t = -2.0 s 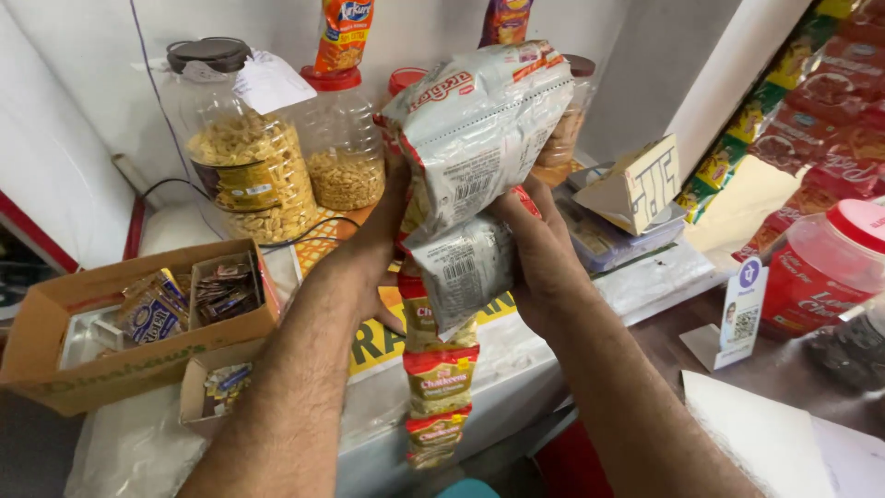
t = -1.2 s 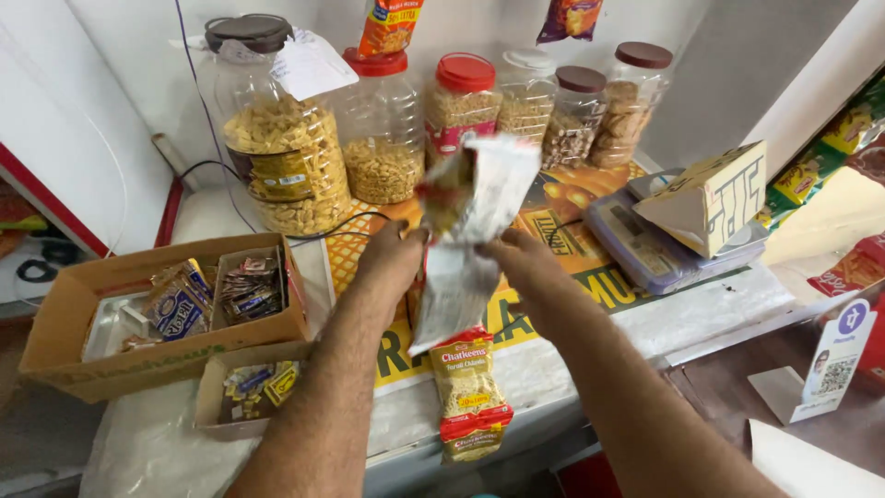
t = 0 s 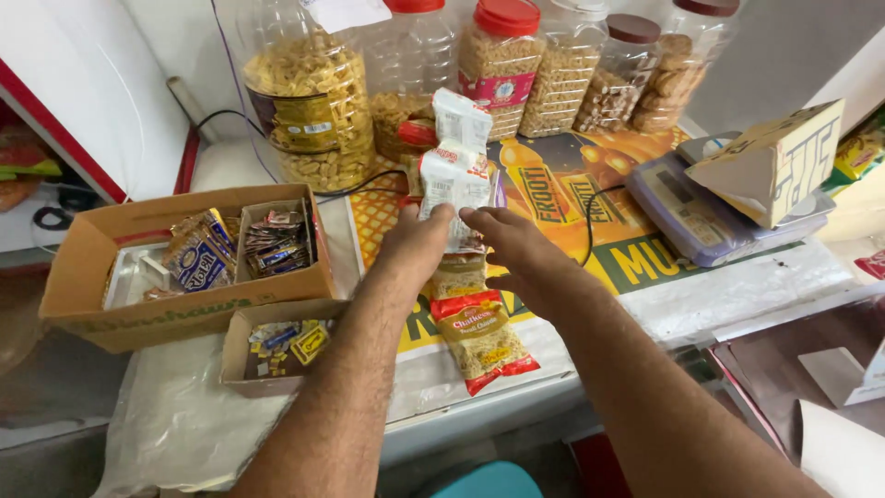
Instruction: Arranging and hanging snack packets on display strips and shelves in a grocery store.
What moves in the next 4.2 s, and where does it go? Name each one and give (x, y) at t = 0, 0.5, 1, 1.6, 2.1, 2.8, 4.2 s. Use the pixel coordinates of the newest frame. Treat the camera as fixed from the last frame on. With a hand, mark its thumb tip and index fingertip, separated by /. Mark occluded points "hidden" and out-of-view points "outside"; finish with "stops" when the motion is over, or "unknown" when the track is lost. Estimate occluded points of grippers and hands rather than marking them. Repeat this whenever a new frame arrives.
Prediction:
left hand: (449, 207)/(421, 207) (442, 271)/(434, 272) (385, 426)/(367, 401) outside outside outside outside
right hand: (468, 212)/(468, 217) (483, 254)/(473, 257) (428, 427)/(426, 389) outside outside outside outside

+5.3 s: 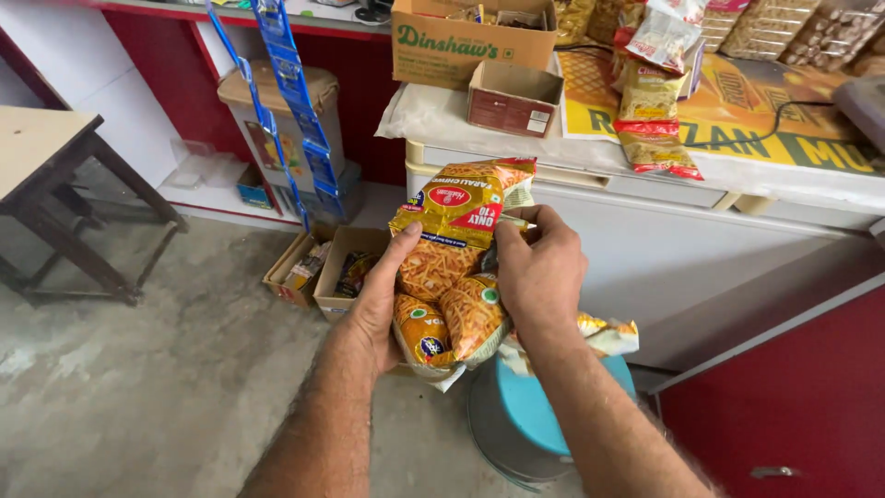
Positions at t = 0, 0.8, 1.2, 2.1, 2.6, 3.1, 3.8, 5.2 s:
yellow-orange Haldiram's snack packet strip: (456, 270) (403, 353) (394, 385) (444, 310) (875, 10) outside outside outside
left hand: (410, 226)/(462, 245) (399, 323)/(405, 319) (395, 352)/(395, 349) (376, 255)/(423, 271) (599, 96)/(653, 128) outside outside outside/(697, 19)
right hand: (504, 228)/(514, 221) (454, 306)/(454, 325) (434, 342)/(413, 375) (480, 279)/(464, 282) (777, 74)/(688, 107) outside outside outside

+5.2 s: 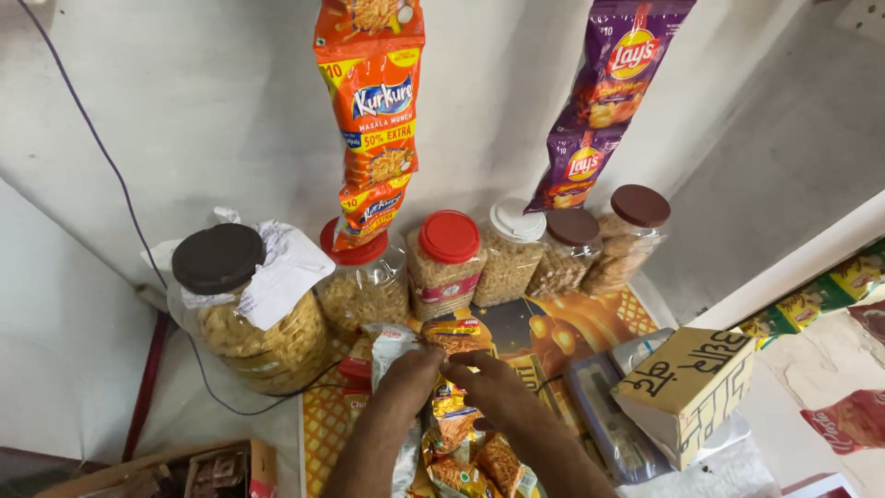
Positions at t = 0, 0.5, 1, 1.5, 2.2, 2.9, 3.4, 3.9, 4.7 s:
yellow-orange Haldiram's snack packet strip: (467, 422) (451, 359) stops
left hand: (440, 346)/(435, 362) (424, 346)/(426, 360) (438, 218)/(447, 230) outside unknown
right hand: (448, 362)/(451, 361) (429, 360)/(434, 355) (440, 229)/(450, 217) outside unknown

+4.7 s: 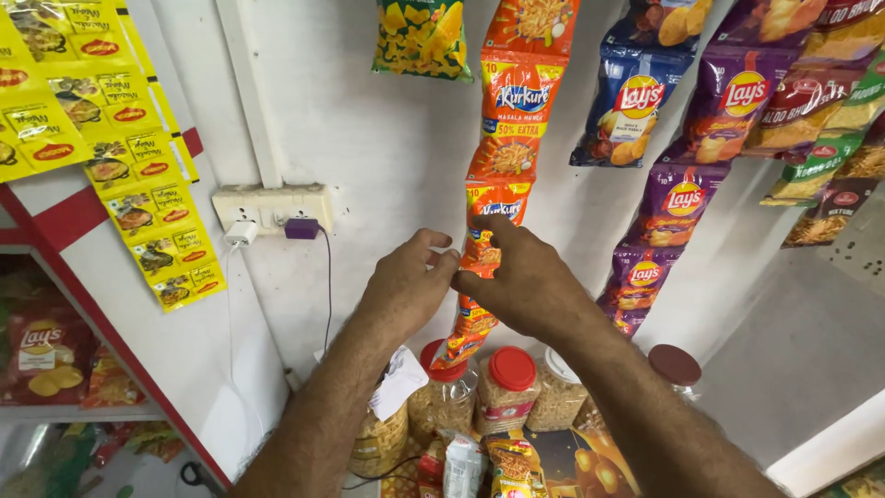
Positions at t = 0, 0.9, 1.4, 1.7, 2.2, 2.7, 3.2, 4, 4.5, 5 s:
red and gold Chatkeens snack packet strip: (459, 468) (459, 468) (459, 468) (459, 468) (459, 468) outside outside (450, 457) (442, 415) (447, 394)
left hand: (453, 256)/(443, 247) (452, 318)/(443, 306) (464, 408)/(453, 400) (477, 466)/(469, 457) outside outside outside (451, 369)/(444, 369) (455, 363)/(460, 351) (442, 346)/(449, 361)
right hand: (454, 279)/(479, 223) (461, 340)/(480, 287) (471, 432)/(488, 380) (483, 484)/(497, 441) outside/(486, 489) outside outside (464, 403)/(486, 377) (482, 337)/(475, 336) (484, 333)/(491, 313)

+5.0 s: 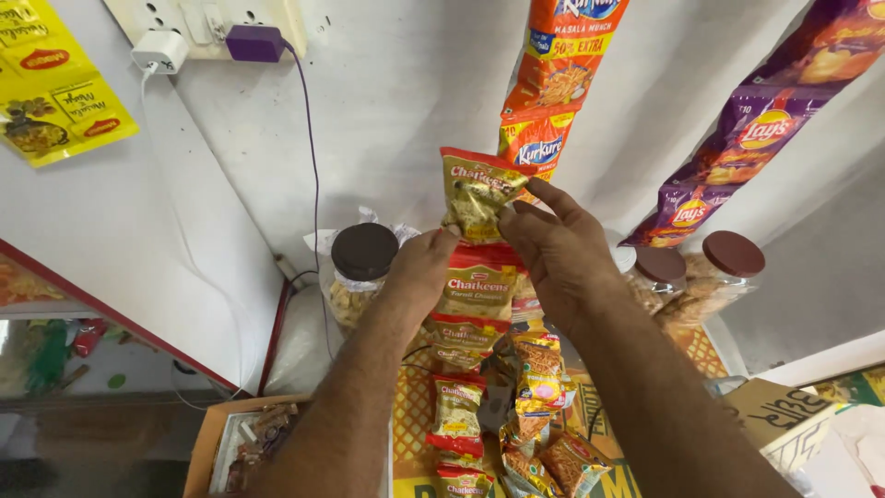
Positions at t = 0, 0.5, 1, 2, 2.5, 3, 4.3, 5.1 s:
left hand: (453, 231)/(461, 251) (445, 116)/(447, 169) outside unknown
right hand: (519, 215)/(527, 187) (475, 235)/(496, 210) outside unknown

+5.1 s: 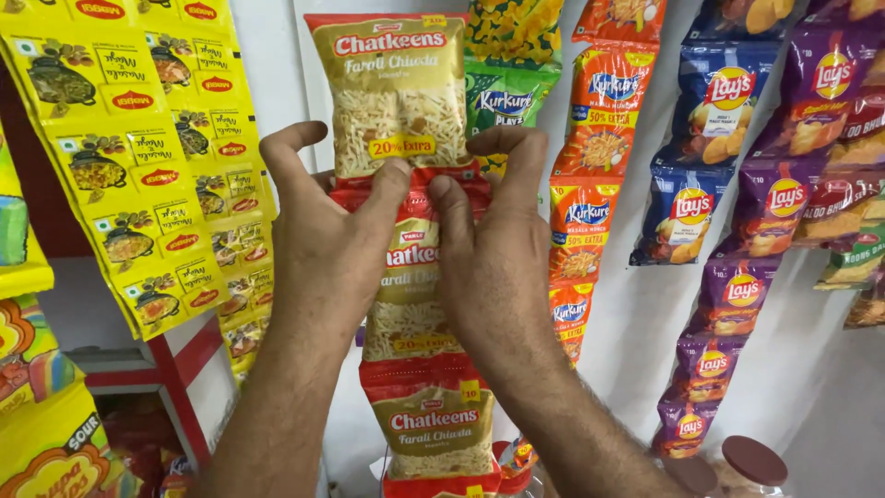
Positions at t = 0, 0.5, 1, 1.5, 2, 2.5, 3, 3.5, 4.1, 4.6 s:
red and gold Chatkeens snack packet strip: (412, 277) (412, 273) (410, 295) (415, 309) (420, 250) (436, 208) (434, 192) (430, 166) (413, 128) (421, 114)
left hand: (398, 170)/(316, 133) (388, 145)/(327, 125) (394, 140)/(339, 124) (394, 106)/(351, 89) (419, 50)/(382, 43) (388, 62)/(364, 33) (381, 100)/(350, 86) (383, 94)/(353, 72) (380, 52)/(362, 35) (400, 21)/outside
right hand: (442, 180)/(481, 146) (408, 252)/(471, 148) (401, 260)/(470, 131) (388, 214)/(453, 98) (401, 78)/(434, 57) (425, 131)/(438, 41) (412, 140)/(425, 86) (412, 117)/(424, 61) (407, 75)/(424, 29) (429, 48)/(448, 4)

